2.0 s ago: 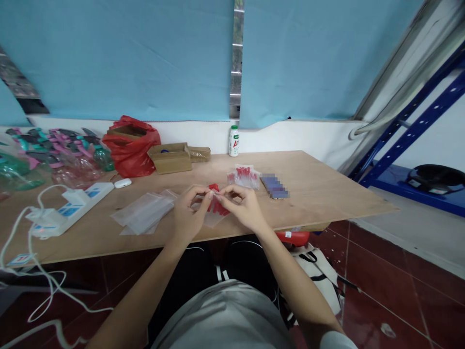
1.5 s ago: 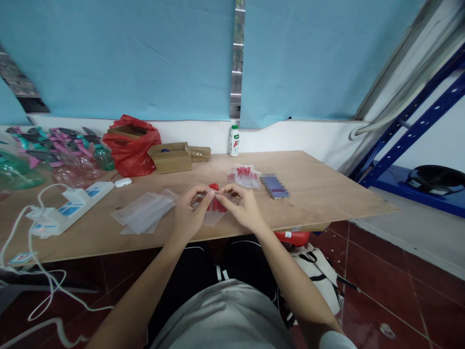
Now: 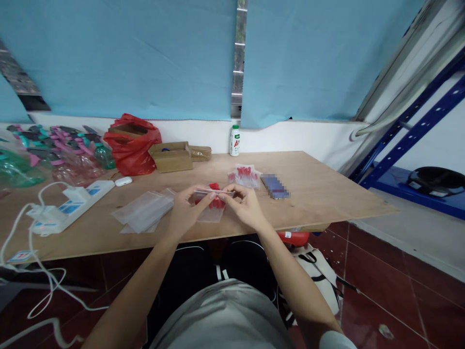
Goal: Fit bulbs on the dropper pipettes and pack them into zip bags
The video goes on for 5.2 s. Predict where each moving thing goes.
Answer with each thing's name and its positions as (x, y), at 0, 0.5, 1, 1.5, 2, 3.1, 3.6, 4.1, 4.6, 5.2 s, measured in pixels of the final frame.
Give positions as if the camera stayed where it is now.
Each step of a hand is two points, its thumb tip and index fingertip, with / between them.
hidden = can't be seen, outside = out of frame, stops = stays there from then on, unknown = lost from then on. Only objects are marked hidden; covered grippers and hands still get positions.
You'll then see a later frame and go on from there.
clear zip bag of red-bulb pipettes: (212, 205) (212, 204) (213, 202) (213, 203) (216, 204) (214, 196) (248, 177) (245, 177) stops
clear zip bag: (149, 209) (149, 209) (149, 209) (149, 209) (149, 209) (149, 209) (149, 209) (157, 207) (164, 205) (166, 200)
left hand: (215, 194)/(213, 195) (213, 191)/(212, 194) (210, 188)/(209, 192) (212, 188)/(211, 191) (216, 190)/(216, 192) (195, 181)/(202, 183) (163, 178)/(165, 178) (157, 199)/(150, 200) (165, 196)/(154, 197) (162, 184)/(155, 176)
right hand: (217, 196)/(221, 197) (220, 194)/(224, 196) (223, 191)/(228, 194) (222, 191)/(228, 194) (222, 192)/(225, 195) (220, 195)/(225, 192) (251, 175)/(255, 173) (254, 168)/(257, 164) stops

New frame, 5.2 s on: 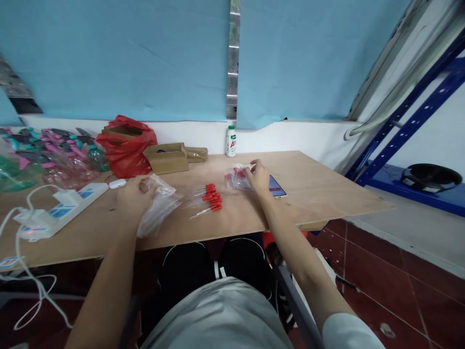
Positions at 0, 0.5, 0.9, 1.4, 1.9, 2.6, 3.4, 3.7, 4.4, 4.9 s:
clear zip bag: (157, 198) (188, 194) (197, 195) (196, 186) (196, 184) (207, 180) (216, 174) (192, 193) (185, 196) (192, 197)
left hand: (157, 185)/(149, 177) (203, 190)/(203, 179) (207, 192)/(208, 181) (211, 196)/(210, 197) (207, 194)/(208, 196) (212, 199)/(214, 201) (205, 194)/(203, 196) (186, 195)/(211, 185) (160, 183)/(185, 176) (190, 187)/(196, 181)
right hand: (248, 168)/(251, 163) (203, 197)/(203, 199) (212, 193)/(214, 195) (209, 199)/(213, 198) (211, 195)/(211, 195) (222, 195)/(222, 189) (222, 183)/(228, 183) (198, 206)/(203, 200) (210, 197)/(212, 195) (214, 194)/(215, 195)

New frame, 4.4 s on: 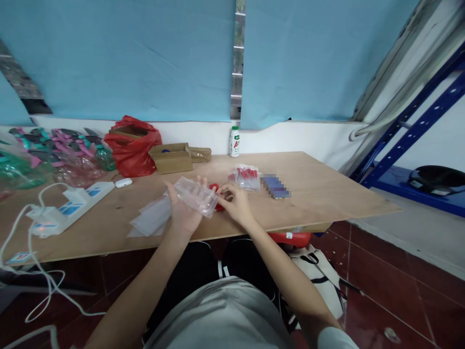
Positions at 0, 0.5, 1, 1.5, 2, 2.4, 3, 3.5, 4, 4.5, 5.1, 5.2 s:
clear zip bag: (195, 196) (200, 198) (189, 191) (187, 192) (194, 192) (196, 193) (197, 193) (197, 193) (193, 193) (192, 192) (186, 191) (187, 191)
dropper pipette with red bulb: hidden hidden (213, 203) (226, 182) (217, 189) (202, 195) (200, 196) (197, 195) (193, 195) (190, 195) (185, 194) (186, 194)
dropper pipette with red bulb: hidden hidden (210, 211) (210, 211) (210, 211) (210, 211) (210, 211) (210, 211) (210, 211) (212, 211) (226, 184) (226, 184)
left hand: (167, 182)/(191, 176) (195, 187)/(202, 181) (178, 183)/(183, 180) (174, 184)/(181, 184) (188, 184)/(192, 181) (195, 184)/(201, 181) (198, 185)/(206, 183) (200, 187)/(205, 183) (193, 186)/(195, 182) (192, 186)/(193, 181) (184, 186)/(184, 182) (185, 186)/(186, 183)
right hand: (215, 197)/(217, 195) (219, 194)/(220, 195) (222, 206)/(223, 204) (235, 183)/(239, 182) (221, 192)/(225, 189) (213, 199)/(214, 198) (213, 202)/(211, 203) (216, 197)/(212, 199) (222, 208)/(217, 205) (221, 209)/(219, 207) (235, 183)/(234, 183) (235, 183)/(234, 183)

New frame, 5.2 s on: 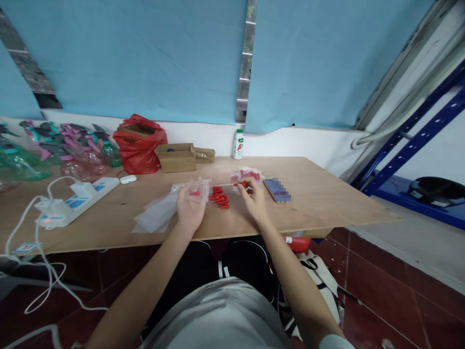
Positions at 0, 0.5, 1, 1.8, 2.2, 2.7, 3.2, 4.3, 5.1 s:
clear zip bag: (192, 190) (201, 191) (203, 193) stops
dropper pipette with red bulb: (232, 184) (218, 193) (213, 194) (210, 193) (209, 193) hidden hidden hidden hidden
left hand: (190, 185)/(191, 181) (208, 187)/(212, 179) (211, 189)/(215, 184) (214, 191)/(219, 188) (212, 190)/(217, 186) (214, 189)/(220, 187) (215, 191)/(222, 187) (210, 186)/(214, 185) (216, 192)/(219, 189)
right hand: (240, 184)/(239, 184) (224, 197)/(228, 195) (227, 196)/(225, 194) (222, 203)/(218, 195) (227, 200)/(218, 190) (226, 200)/(221, 194) (228, 197)/(222, 189) (219, 212)/(209, 203) (219, 208)/(217, 204)

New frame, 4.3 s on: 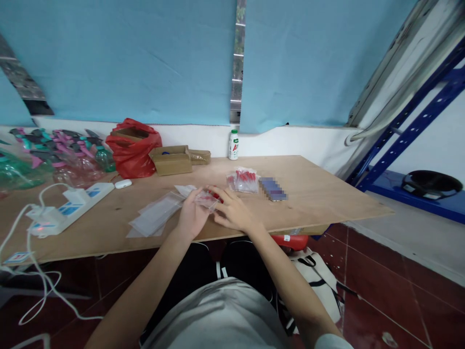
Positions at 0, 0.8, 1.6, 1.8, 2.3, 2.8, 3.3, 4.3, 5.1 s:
clear zip bag: (198, 196) (200, 197) (202, 196) (200, 195) (186, 194) (181, 191) (177, 194) (191, 194) (190, 192)
dropper pipette with red bulb: hidden hidden hidden hidden (214, 204) (212, 206) (217, 196) (203, 200) (198, 198)
left hand: (204, 188)/(208, 187) (210, 194)/(214, 191) (211, 193)/(215, 189) (209, 191)/(213, 188) (187, 186)/(188, 182) (178, 185)/(182, 182) (173, 186)/(178, 180) (201, 198)/(202, 179) (196, 195)/(196, 181)
right hand: (214, 213)/(203, 205) (214, 210)/(212, 205) (214, 210)/(213, 207) (214, 210)/(210, 206) (220, 206)/(220, 204) (223, 203)/(224, 199) (227, 195)/(225, 194) (207, 207)/(207, 204) (218, 202)/(212, 201)

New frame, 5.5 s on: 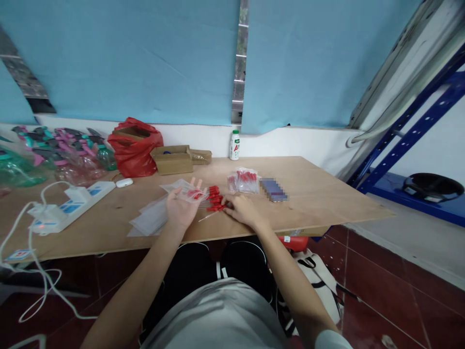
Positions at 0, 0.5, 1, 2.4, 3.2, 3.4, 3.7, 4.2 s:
clear zip bag: (184, 190) (181, 191) (177, 191) (184, 192) (175, 194) (171, 195) (174, 194) (188, 190)
dropper pipette with red bulb: (211, 213) (214, 212) (217, 193) (192, 196) hidden hidden hidden hidden
dropper pipette with red bulb: (211, 208) (211, 208) (211, 208) (211, 208) (208, 205) (211, 196) (211, 194) (199, 199)
left hand: (183, 188)/(184, 178) (180, 188)/(182, 178) (182, 188)/(182, 177) (190, 193)/(190, 176) (177, 190)/(177, 178) (173, 191)/(171, 178) (175, 190)/(177, 178) (192, 191)/(201, 177)
right hand: (226, 210)/(223, 207) (229, 209)/(226, 210) (233, 197)/(233, 195) (221, 199)/(215, 192) (217, 206)/(214, 204) (225, 192)/(223, 192) (222, 192)/(222, 191) (201, 206)/(204, 204)

